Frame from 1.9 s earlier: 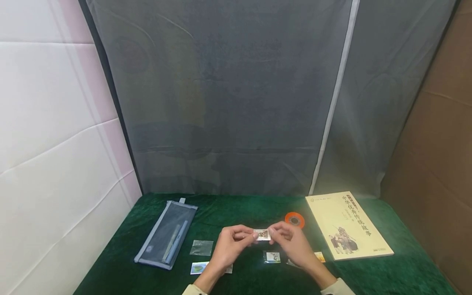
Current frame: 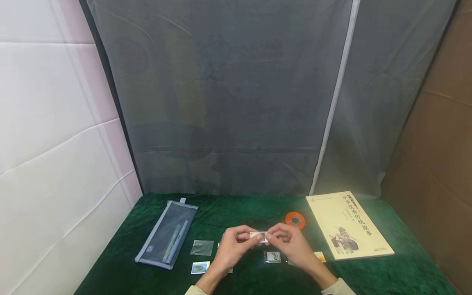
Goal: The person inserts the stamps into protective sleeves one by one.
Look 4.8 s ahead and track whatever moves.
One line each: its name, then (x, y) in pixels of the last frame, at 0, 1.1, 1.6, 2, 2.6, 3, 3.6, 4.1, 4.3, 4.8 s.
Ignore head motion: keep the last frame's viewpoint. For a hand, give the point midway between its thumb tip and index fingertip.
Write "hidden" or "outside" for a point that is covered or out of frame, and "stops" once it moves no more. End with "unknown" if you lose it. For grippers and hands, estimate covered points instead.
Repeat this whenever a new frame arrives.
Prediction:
brown-figure stamp in clear sleeve: (259, 237) (253, 253) (251, 256) stops
white stamp with yellow-brown picture: (231, 270) (231, 270) (231, 270) (231, 270) (231, 270) (224, 267) (260, 234) (273, 230) stops
clear plastic sleeve: hidden hidden hidden hidden (225, 247) (225, 249) (249, 232) (258, 232) stops
left hand: (251, 234) (239, 243) (236, 249) (231, 240) (218, 243) (218, 244) (241, 231) (252, 234) stops
right hand: (257, 235) (246, 245) (244, 250) (241, 248) (219, 267) (219, 266) (251, 235) (264, 230) stops

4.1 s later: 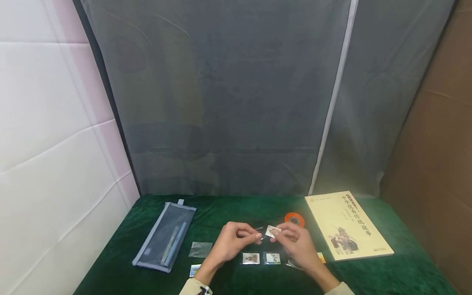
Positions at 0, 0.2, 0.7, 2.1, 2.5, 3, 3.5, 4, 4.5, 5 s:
white stamp with yellow-brown picture: (273, 232) (275, 230) (275, 233) (270, 236) (268, 236) (267, 235) (267, 237) (266, 238) (263, 240) (232, 254)
clear plastic sleeve: (257, 234) (259, 235) (260, 235) (263, 238) (264, 237) (265, 236) (266, 237) (265, 238) (263, 240) (232, 254)
left hand: (251, 235) (251, 236) (252, 236) (255, 236) (254, 236) (254, 235) (256, 236) (256, 238) (250, 241) (218, 249)
right hand: (263, 231) (265, 231) (265, 231) (261, 236) (262, 234) (262, 234) (261, 235) (261, 236) (252, 236) (224, 249)

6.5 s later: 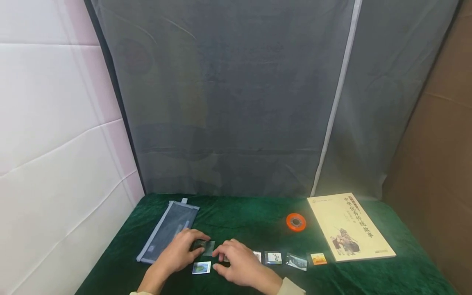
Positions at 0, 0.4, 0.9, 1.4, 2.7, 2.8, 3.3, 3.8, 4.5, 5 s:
blue landscape stamp: (201, 267) (201, 267) (198, 271) (207, 258) (277, 229) (278, 229) (277, 231) (279, 230) (276, 231) (275, 231)
clear plastic sleeve: (204, 247) (204, 247) (204, 249) (207, 238) (259, 229) stops
left hand: (198, 244) (198, 244) (198, 241) (203, 235) (253, 225) stops
right hand: (203, 260) (195, 266) (197, 270) (206, 259) (268, 229) (269, 230) stops

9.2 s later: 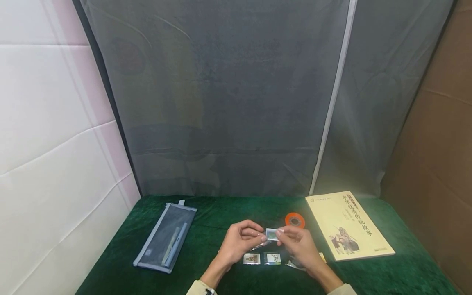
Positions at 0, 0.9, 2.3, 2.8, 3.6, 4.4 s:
blue landscape stamp: (274, 234) (270, 238) (270, 234) (268, 236) (265, 238) (228, 247)
clear plastic sleeve: (261, 239) (266, 240) (268, 236) (268, 236) (265, 238) (228, 247)
left hand: (255, 233) (256, 233) (255, 230) (255, 231) (251, 232) (214, 243)
right hand: (265, 233) (263, 237) (266, 232) (265, 233) (258, 232) (223, 245)

